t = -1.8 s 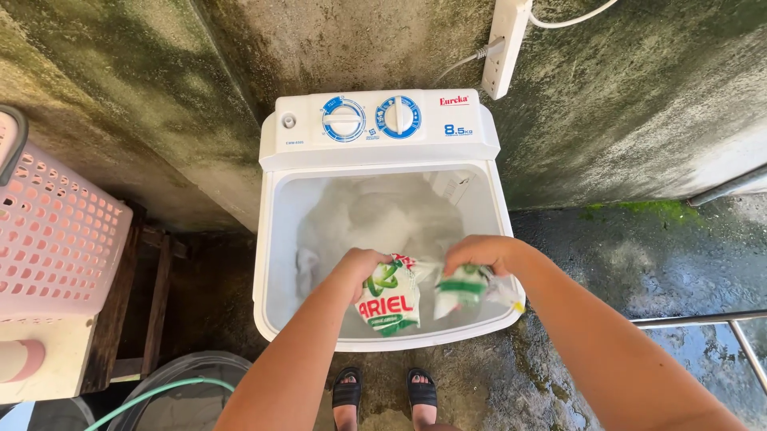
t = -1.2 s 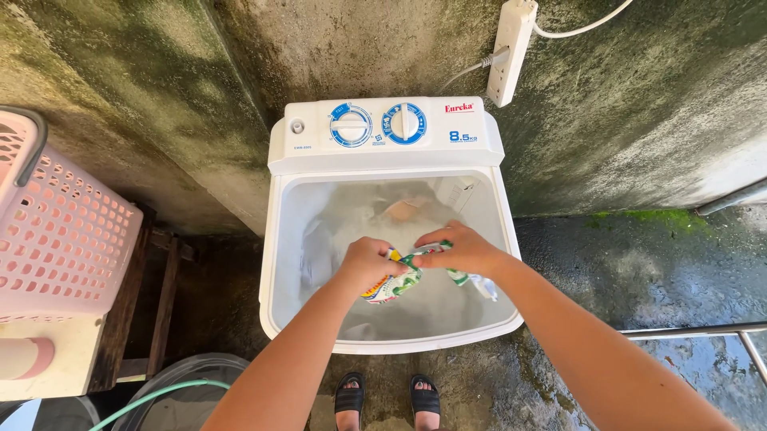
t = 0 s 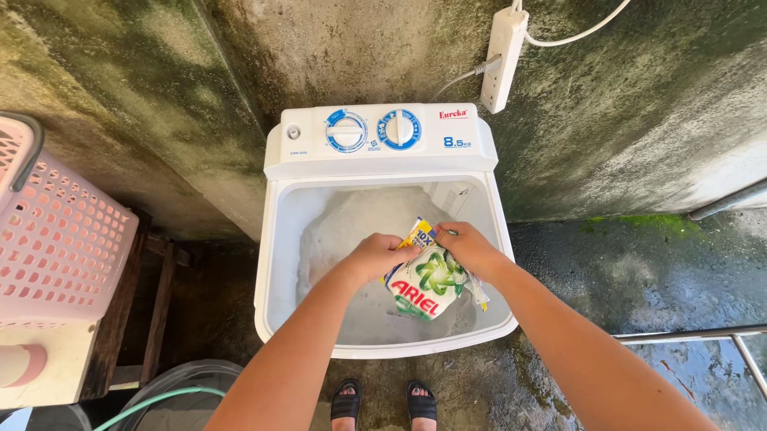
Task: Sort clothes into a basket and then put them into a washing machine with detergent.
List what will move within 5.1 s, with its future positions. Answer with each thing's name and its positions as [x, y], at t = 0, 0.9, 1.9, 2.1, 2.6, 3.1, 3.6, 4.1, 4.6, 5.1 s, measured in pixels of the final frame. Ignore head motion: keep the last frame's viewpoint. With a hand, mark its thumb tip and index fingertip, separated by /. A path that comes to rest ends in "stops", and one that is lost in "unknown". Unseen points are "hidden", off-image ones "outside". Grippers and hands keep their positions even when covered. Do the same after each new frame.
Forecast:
strip of Ariel detergent sachets: [429, 275] [414, 302] [399, 309] [392, 314] [384, 312] [397, 291] [381, 252] [383, 254] [380, 255] [379, 270]
left hand: [420, 257]/[408, 261] [384, 253]/[382, 253] [383, 256]/[372, 265] [373, 258]/[366, 255] [363, 250]/[357, 253] [381, 239]/[380, 243] [371, 215]/[355, 212] [364, 213]/[355, 210] [366, 217]/[349, 217] [365, 216]/[358, 206]
right hand: [433, 230]/[426, 237] [402, 269]/[402, 280] [392, 282]/[391, 290] [386, 288]/[382, 288] [387, 283]/[380, 285] [401, 264]/[392, 277] [397, 239]/[381, 249] [398, 242]/[385, 254] [395, 249]/[384, 257] [387, 256]/[377, 266]

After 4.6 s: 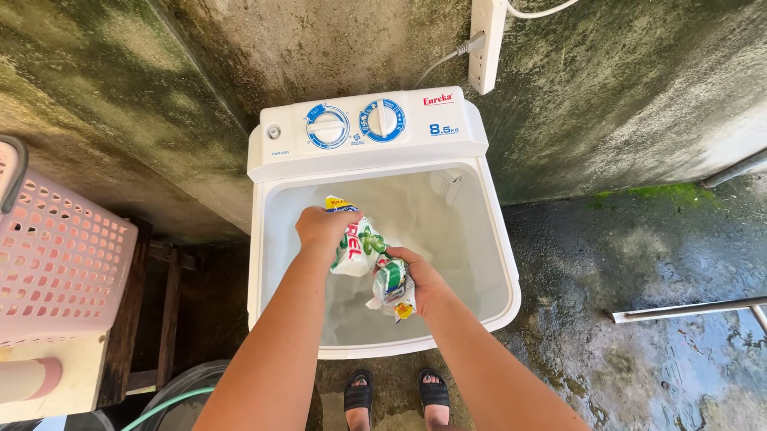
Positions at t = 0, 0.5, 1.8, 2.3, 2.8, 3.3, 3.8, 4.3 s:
strip of Ariel detergent sachets: [374, 255] [373, 271] [390, 240] [388, 229] [388, 247] [392, 261] [392, 240] [403, 267]
left hand: [357, 217]/[339, 217] [356, 215]/[348, 205] [339, 207]/[341, 207] [305, 193]/[304, 186] [368, 229]/[375, 230] [383, 245]/[380, 240] [382, 232]/[382, 233] [388, 226]/[387, 229]
right hand: [389, 249]/[378, 257] [381, 256]/[371, 267] [411, 272]/[426, 238] [462, 243]/[465, 249] [375, 253]/[383, 230] [395, 241]/[399, 238] [393, 235]/[396, 233] [401, 221]/[395, 224]

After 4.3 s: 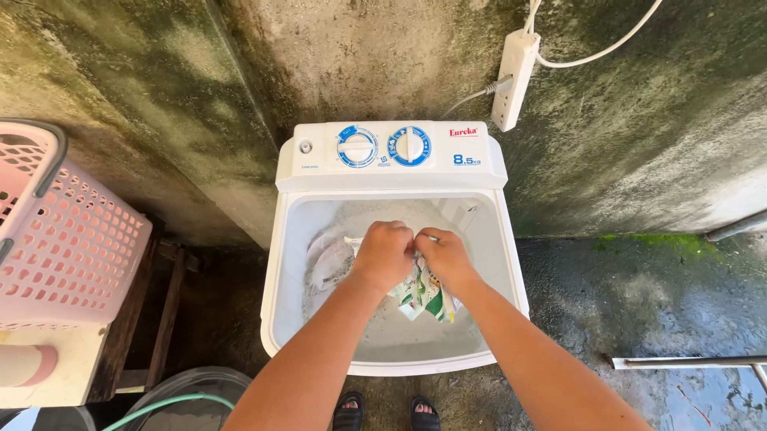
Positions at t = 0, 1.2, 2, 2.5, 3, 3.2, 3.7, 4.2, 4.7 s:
strip of Ariel detergent sachets: [417, 287] [410, 274] [426, 281] [405, 313] [381, 340] [389, 334] [434, 300] [445, 282] [432, 262]
left hand: [406, 246]/[405, 249] [414, 253]/[404, 250] [411, 262]/[410, 260] [395, 258]/[384, 254] [383, 260]/[384, 245] [407, 229]/[406, 222] [394, 266]/[395, 236] [396, 242]/[392, 229] [395, 260]/[391, 246]
right hand: [418, 242]/[412, 245] [416, 250]/[417, 247] [447, 237]/[445, 239] [416, 274]/[411, 282] [382, 301]/[367, 312] [388, 305]/[375, 309] [424, 291]/[417, 298] [464, 256]/[446, 245] [442, 260]/[447, 254]

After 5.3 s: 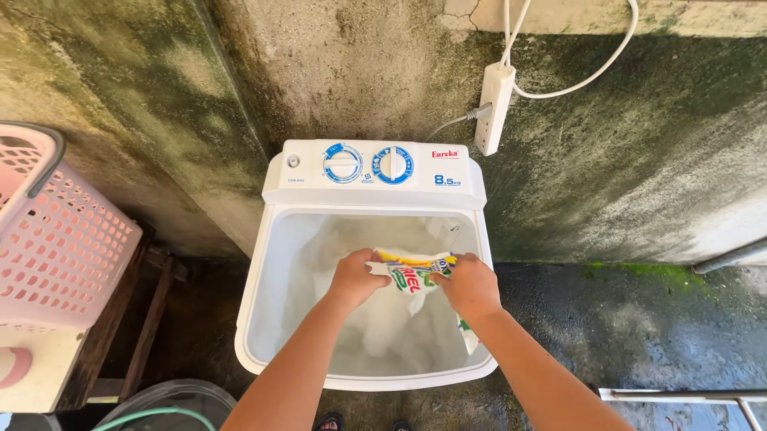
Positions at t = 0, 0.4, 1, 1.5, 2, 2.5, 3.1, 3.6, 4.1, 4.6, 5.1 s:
strip of Ariel detergent sachets: [419, 278] [429, 285] [400, 201] [56, 186] outside outside outside outside outside hidden hidden
left hand: [388, 281]/[381, 261] [383, 286]/[376, 274] [338, 286]/[330, 290] [15, 267]/outside outside outside outside outside outside [51, 197]/[13, 153] [318, 281]/[300, 231]
right hand: [433, 277]/[447, 266] [436, 277]/[455, 264] [410, 203]/[423, 188] [115, 186]/[119, 154] outside outside outside outside outside [110, 179]/[120, 120] [361, 281]/[376, 234]

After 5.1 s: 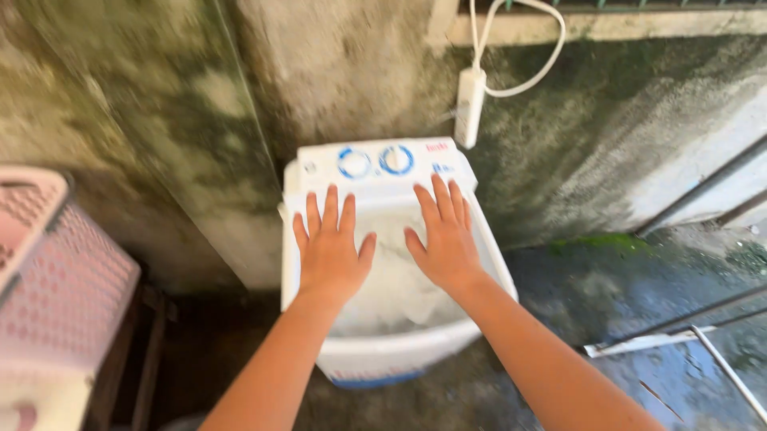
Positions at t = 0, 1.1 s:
left hand: [372, 235]/[349, 195] [390, 228]/[364, 202]
right hand: [409, 229]/[420, 184] [454, 217]/[453, 185]

